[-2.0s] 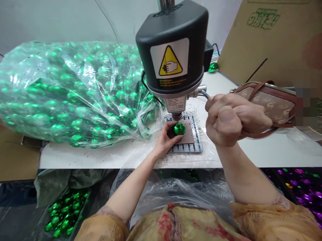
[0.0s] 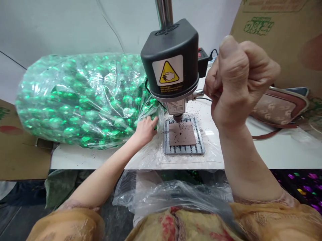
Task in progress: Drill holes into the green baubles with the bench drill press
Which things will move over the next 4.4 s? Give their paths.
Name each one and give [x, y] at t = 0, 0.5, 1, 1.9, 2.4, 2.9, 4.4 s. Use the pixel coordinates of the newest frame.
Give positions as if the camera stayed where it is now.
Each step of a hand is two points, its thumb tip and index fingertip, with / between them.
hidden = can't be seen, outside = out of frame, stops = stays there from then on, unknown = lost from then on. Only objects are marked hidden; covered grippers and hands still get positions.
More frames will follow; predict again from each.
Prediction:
shiny green bauble: hidden [170, 126] [176, 127] [181, 130] [181, 130] [182, 131] hidden
left hand: [155, 129]/[157, 123] [168, 121]/[166, 121] [177, 128]/[172, 122] [185, 137]/[178, 125] [186, 137]/[179, 126] [185, 137]/[179, 126] [151, 128]/[157, 125]

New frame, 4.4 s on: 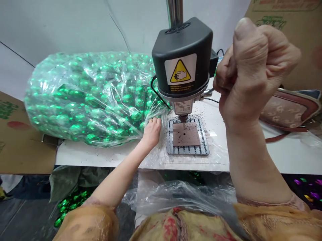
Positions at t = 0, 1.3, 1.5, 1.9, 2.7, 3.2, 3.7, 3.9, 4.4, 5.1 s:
drill press feed lever: [212, 90] [213, 91] [213, 92] [213, 91] [214, 92] [212, 95] [211, 98] [211, 99] [211, 97] [211, 93]
shiny green bauble: hidden [177, 130] [176, 130] [178, 127] [185, 130] [185, 130] [185, 131] [185, 130] [185, 130] hidden
left hand: [154, 128]/[161, 125] [179, 131]/[174, 122] [179, 133]/[173, 124] [176, 127]/[171, 124] [188, 136]/[182, 125] [189, 136]/[182, 125] [189, 136]/[183, 125] [189, 136]/[183, 125] [190, 135]/[182, 126] [158, 129]/[162, 122]
right hand: [251, 13]/[236, 75] [243, 26]/[238, 77] [246, 27]/[238, 79] [243, 29]/[241, 80] unknown

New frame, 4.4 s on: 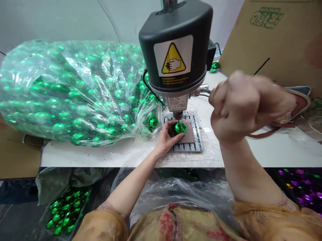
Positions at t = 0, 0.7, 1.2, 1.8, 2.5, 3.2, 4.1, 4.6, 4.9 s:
drill press feed lever: [208, 93] [208, 88] [210, 88] [212, 87] [215, 88] [209, 92] [208, 91] [207, 88] [209, 87]
shiny green bauble: [153, 123] [151, 122] [157, 123] [166, 124] [179, 129] [180, 129] [180, 128] [198, 182] hidden
left hand: [184, 133]/[177, 124] [152, 127]/[156, 120] [157, 129]/[160, 124] [165, 121]/[164, 116] [182, 134]/[177, 122] [184, 134]/[179, 121] [183, 134]/[177, 122] [183, 159]/[183, 150] [143, 131]/[147, 131]

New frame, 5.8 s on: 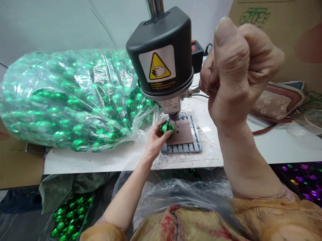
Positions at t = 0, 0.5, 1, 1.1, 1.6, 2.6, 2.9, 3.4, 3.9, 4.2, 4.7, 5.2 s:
drill press feed lever: [198, 89] [199, 89] [200, 89] [199, 89] [199, 93] [199, 97] [197, 89] [195, 90] [196, 88] stops
shiny green bauble: [168, 129] [172, 128] [178, 129] [178, 129] [178, 129] [178, 129] [178, 129] [195, 177] hidden hidden hidden hidden
left hand: [171, 129]/[165, 121] [175, 133]/[170, 122] [182, 133]/[176, 122] [183, 134]/[176, 123] [183, 135]/[176, 123] [183, 135]/[176, 123] [182, 133]/[174, 123] [186, 169]/[188, 161] [142, 117]/[147, 116] [145, 113]/[144, 102] [150, 115]/[154, 110] [149, 117]/[149, 107]

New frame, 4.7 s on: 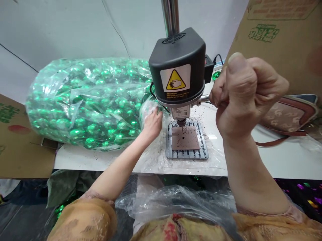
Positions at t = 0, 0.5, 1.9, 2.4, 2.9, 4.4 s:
shiny green bauble: hidden [158, 116] [179, 132] [184, 135] [185, 134] [201, 186]
left hand: [158, 119]/[162, 114] [157, 120]/[157, 111] [181, 133]/[178, 123] [188, 140]/[185, 128] [189, 139]/[182, 128] [209, 201]/[210, 186]
right hand: [233, 57]/[231, 98] [229, 59]/[231, 99] [237, 64]/[234, 102] [234, 66]/[232, 102] [231, 83]/[233, 116] unknown

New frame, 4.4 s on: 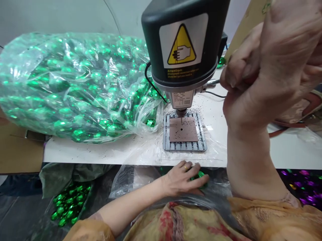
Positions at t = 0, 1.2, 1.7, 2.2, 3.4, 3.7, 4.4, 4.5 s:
drill press feed lever: [218, 82] [227, 79] [232, 79] [237, 77] [218, 91] [218, 94] [224, 79] [225, 78]
shiny green bauble: [150, 123] [177, 128] [181, 125] [184, 125] [183, 126] [183, 126] [195, 177] hidden
left hand: [205, 191]/[207, 177] [180, 134]/[177, 121] [183, 130]/[176, 118] [186, 132]/[181, 118] [187, 132]/[179, 120] [188, 133]/[180, 120] [188, 156]/[189, 149] [164, 124]/[168, 122]

